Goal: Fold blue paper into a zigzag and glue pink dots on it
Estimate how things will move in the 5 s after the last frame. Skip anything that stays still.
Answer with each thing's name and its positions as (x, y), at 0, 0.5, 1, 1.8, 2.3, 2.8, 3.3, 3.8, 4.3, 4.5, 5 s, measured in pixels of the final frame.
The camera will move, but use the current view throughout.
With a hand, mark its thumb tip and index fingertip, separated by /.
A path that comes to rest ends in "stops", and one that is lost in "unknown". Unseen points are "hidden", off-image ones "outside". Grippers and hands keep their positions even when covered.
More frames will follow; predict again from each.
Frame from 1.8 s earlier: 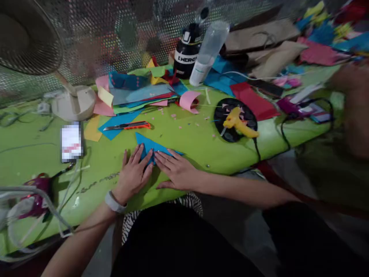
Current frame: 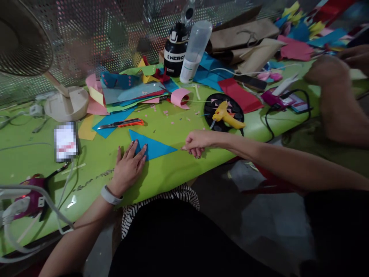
blue folded paper triangle: (149, 147) (144, 148) (131, 148) (124, 141) (125, 144) (147, 153) (137, 153) stops
left hand: (145, 159)/(147, 146) (126, 148)/(124, 137) (100, 143)/(103, 133) (117, 143)/(120, 142) (119, 151)/(127, 148) (156, 192)/(168, 178) (147, 174)/(145, 163) (137, 171)/(139, 168) (134, 163)/(130, 167) (131, 164)/(130, 163) (153, 173)/(146, 154)
right hand: (178, 152)/(192, 153) (154, 157)/(155, 138) (151, 145)/(150, 145) (162, 134)/(159, 143) (145, 160)/(135, 153) unknown

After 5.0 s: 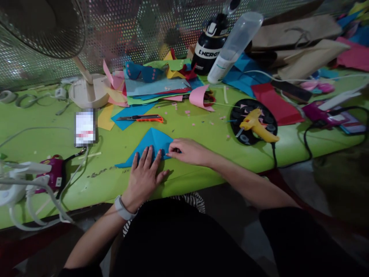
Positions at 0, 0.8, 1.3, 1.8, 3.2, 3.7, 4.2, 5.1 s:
right hand: (167, 154)/(171, 157) (167, 153)/(171, 155) (190, 139)/(194, 141) (159, 181)/(162, 152) (161, 151)/(162, 148) (152, 160)/(160, 146) (172, 156)/(175, 143) (168, 158)/(173, 157)

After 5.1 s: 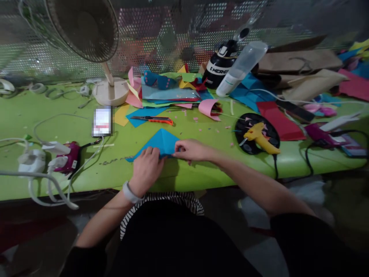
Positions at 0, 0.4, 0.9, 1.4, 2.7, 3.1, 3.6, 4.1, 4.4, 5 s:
left hand: (164, 159)/(157, 157) (170, 159)/(159, 168) (153, 161)/(142, 171) (128, 163)/(121, 176) (160, 155)/(159, 156) (158, 151)/(162, 147) (179, 168)/(171, 146) (179, 169)/(173, 146) (179, 168)/(172, 145) (175, 166)/(170, 146)
right hand: (175, 155)/(180, 154) (169, 159)/(177, 157) (169, 159)/(178, 157) (170, 159)/(178, 158) (176, 154)/(177, 154) (173, 149)/(176, 150) (177, 149)/(180, 151) (184, 147)/(189, 150) (199, 145)/(204, 149) (168, 167)/(170, 146)

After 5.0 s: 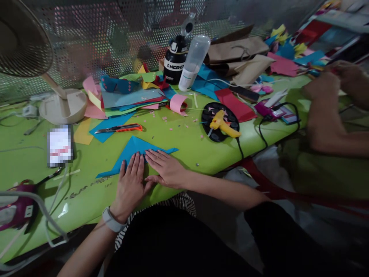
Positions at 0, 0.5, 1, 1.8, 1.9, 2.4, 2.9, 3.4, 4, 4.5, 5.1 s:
left hand: (153, 177)/(145, 157) (155, 179)/(145, 159) (155, 181)/(146, 160) (135, 195)/(116, 168) (130, 197)/(109, 170) (163, 185)/(145, 159) (164, 187)/(145, 158) (163, 186)/(144, 156) (163, 185)/(143, 158) (146, 162)/(141, 164) (151, 163)/(140, 173)
right hand: (146, 181)/(145, 157) (148, 183)/(145, 159) (149, 183)/(146, 161) (164, 177)/(164, 150) (164, 177)/(164, 150) (170, 170)/(169, 148) (143, 164)/(149, 168) (144, 163)/(153, 166) (175, 152)/(185, 151) (150, 164)/(160, 162) (149, 165)/(160, 162)

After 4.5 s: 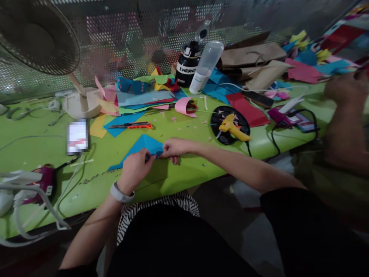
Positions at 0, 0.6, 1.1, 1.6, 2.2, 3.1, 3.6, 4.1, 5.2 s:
blue folded paper triangle: (145, 148) (147, 148) (146, 151) (144, 151) (144, 153) (155, 137) (151, 139) (146, 135) (134, 131)
black-handled scissors: hidden hidden hidden hidden hidden (187, 104) (186, 102) hidden (170, 146)
left hand: (154, 156)/(149, 158) (159, 158)/(147, 166) (138, 166)/(125, 174) (118, 170)/(106, 183) (138, 168)/(131, 183) (153, 136)/(152, 140) (147, 140)/(145, 142) (140, 137)/(140, 137) (125, 132)/(125, 132)
right hand: (158, 159)/(167, 158) (157, 160)/(167, 158) (156, 161)/(168, 157) (156, 160)/(168, 158) (156, 164)/(160, 160) (189, 103)/(189, 104) (188, 104)/(188, 100) unknown

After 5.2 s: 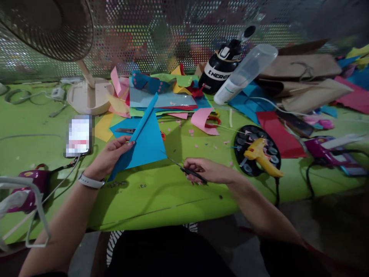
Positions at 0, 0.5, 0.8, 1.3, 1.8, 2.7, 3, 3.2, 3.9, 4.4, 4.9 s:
blue folded paper triangle: (145, 142) (146, 145) (147, 145) (146, 146) (147, 146) (147, 146) (146, 146) (146, 146) (145, 147) (149, 149) (150, 150)
left hand: (135, 144)/(135, 141) (137, 145)/(137, 142) (138, 146)/(137, 143) (139, 146)/(138, 143) (139, 147)/(138, 144) (139, 147)/(139, 145) (138, 146)/(139, 144) (137, 146)/(138, 144) (136, 146)/(138, 145) (139, 149)/(139, 151) (141, 150)/(141, 152)

